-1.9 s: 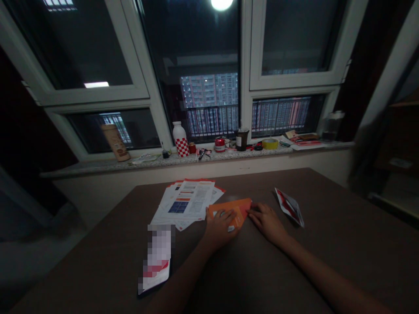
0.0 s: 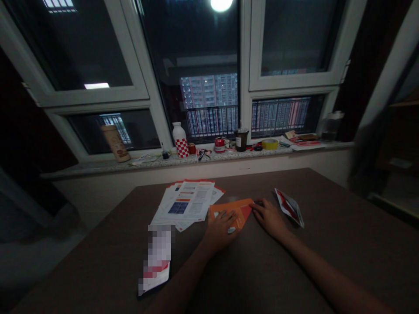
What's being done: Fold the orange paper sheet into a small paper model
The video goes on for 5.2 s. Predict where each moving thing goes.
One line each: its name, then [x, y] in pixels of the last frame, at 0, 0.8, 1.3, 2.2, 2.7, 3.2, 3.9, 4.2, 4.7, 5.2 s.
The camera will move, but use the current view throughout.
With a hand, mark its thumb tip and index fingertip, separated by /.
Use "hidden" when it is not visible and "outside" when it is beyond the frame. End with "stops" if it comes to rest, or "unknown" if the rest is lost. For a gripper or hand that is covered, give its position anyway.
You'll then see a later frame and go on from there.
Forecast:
left hand: [240, 229]/[239, 215] [241, 231]/[238, 218] [239, 229]/[237, 218] [235, 227]/[237, 217] [239, 231]/[236, 220] [239, 232]/[236, 220] [240, 232]/[238, 218] [239, 235]/[239, 217] [239, 235]/[238, 227] [240, 234]/[238, 230]
right hand: [255, 211]/[250, 205] [252, 211]/[251, 210] [249, 220]/[250, 210] [241, 232]/[250, 210] [248, 223]/[246, 222] [254, 213]/[252, 212] [256, 212]/[253, 204] [248, 223]/[242, 219] [247, 225]/[242, 224] [243, 233]/[243, 232]

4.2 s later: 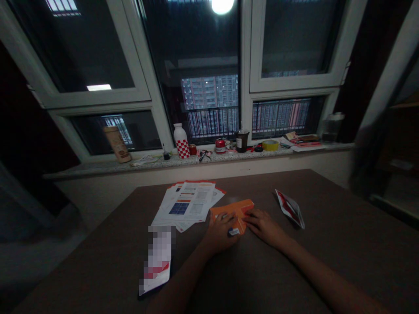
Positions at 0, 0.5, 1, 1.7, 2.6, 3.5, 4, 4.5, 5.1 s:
orange paper sheet: [234, 213] [234, 212] [233, 211] [233, 211] [235, 211] [235, 218] [236, 220] [241, 224] [240, 224]
left hand: [240, 236]/[240, 218] [239, 236]/[239, 228] [241, 235]/[239, 231] [238, 229]/[238, 224] [233, 219]/[234, 219] [236, 226]/[238, 228] [235, 226]/[239, 221] [240, 230]/[244, 228] [237, 228]/[241, 227]
right hand: [248, 224]/[242, 220] [247, 226]/[243, 224] [244, 234]/[243, 233] [250, 226]/[248, 228] [247, 224]/[243, 223] [252, 222]/[244, 219] [249, 222]/[243, 215] [250, 221]/[245, 216] [249, 226]/[241, 223]

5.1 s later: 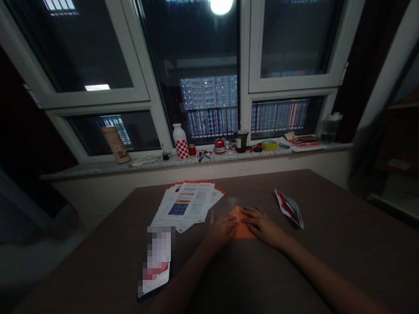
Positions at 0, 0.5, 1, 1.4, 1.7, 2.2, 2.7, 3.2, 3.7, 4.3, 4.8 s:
left hand: [236, 228]/[240, 227] [239, 232]/[240, 226] [239, 231]/[239, 226] [238, 234]/[239, 224] stops
right hand: [249, 226]/[241, 223] [250, 228]/[241, 225] [251, 230]/[240, 227] [250, 230]/[241, 226] [251, 232]/[243, 229] [249, 231]/[241, 228] [249, 231]/[241, 228] [248, 231]/[241, 228] [248, 228]/[242, 228] [248, 221]/[242, 220] [246, 212]/[242, 214]

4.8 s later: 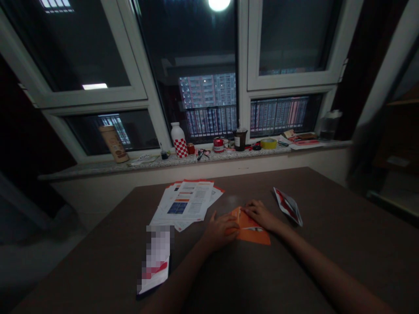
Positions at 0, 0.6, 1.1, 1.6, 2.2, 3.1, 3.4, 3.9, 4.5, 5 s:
right hand: [245, 210]/[241, 212] [246, 211]/[241, 207] [246, 211]/[241, 206] [247, 211]/[242, 208] [246, 213]/[243, 209] [247, 213]/[243, 212] [247, 211]/[243, 210] [251, 217]/[243, 211] [251, 220]/[247, 216] [254, 225]/[248, 220]

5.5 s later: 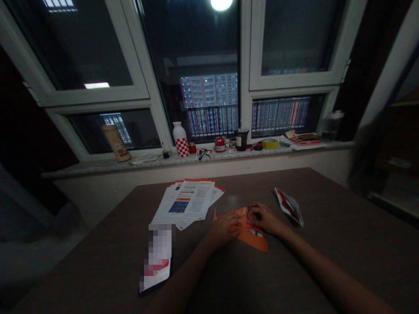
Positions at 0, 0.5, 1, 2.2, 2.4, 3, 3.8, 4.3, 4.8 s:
orange paper sheet: [244, 227] [244, 227] [244, 227] [243, 227] [241, 219] [241, 219] [242, 229] stops
left hand: [241, 231]/[242, 229] [242, 230]/[245, 216] [241, 232]/[242, 227] [239, 229]/[242, 226] [238, 225]/[240, 219] [238, 225]/[240, 219] [239, 227]/[237, 228] [240, 229]/[243, 222] [239, 229]/[242, 222]
right hand: [249, 222]/[249, 219] [250, 222]/[245, 217] [251, 223]/[244, 217] [255, 232]/[248, 221] [253, 219]/[249, 218] [259, 231]/[249, 218] [257, 230]/[252, 227] [253, 226]/[250, 225] [250, 218]/[247, 217]

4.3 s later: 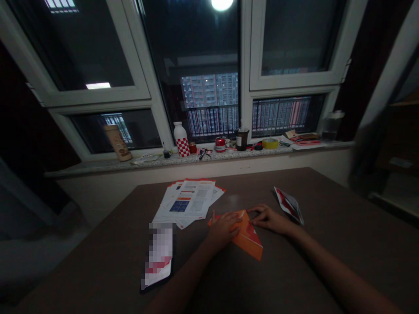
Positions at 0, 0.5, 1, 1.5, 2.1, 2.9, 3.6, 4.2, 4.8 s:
orange paper sheet: [242, 230] [242, 231] [242, 231] [242, 231] [242, 231] [241, 229] [237, 220] stops
left hand: [240, 228]/[243, 221] [239, 228]/[242, 221] [240, 228]/[243, 222] [240, 228]/[242, 221] [243, 232]/[243, 220] [242, 228]/[242, 217] [237, 221]/[236, 210] [240, 228]/[237, 216] [240, 233]/[238, 222]
right hand: [253, 225]/[250, 224] [250, 217]/[247, 216] [249, 215]/[244, 210] [249, 216]/[245, 211] [251, 227]/[246, 212] [259, 245]/[247, 212] [259, 243]/[247, 215] [250, 232]/[242, 221] [250, 232]/[242, 219]

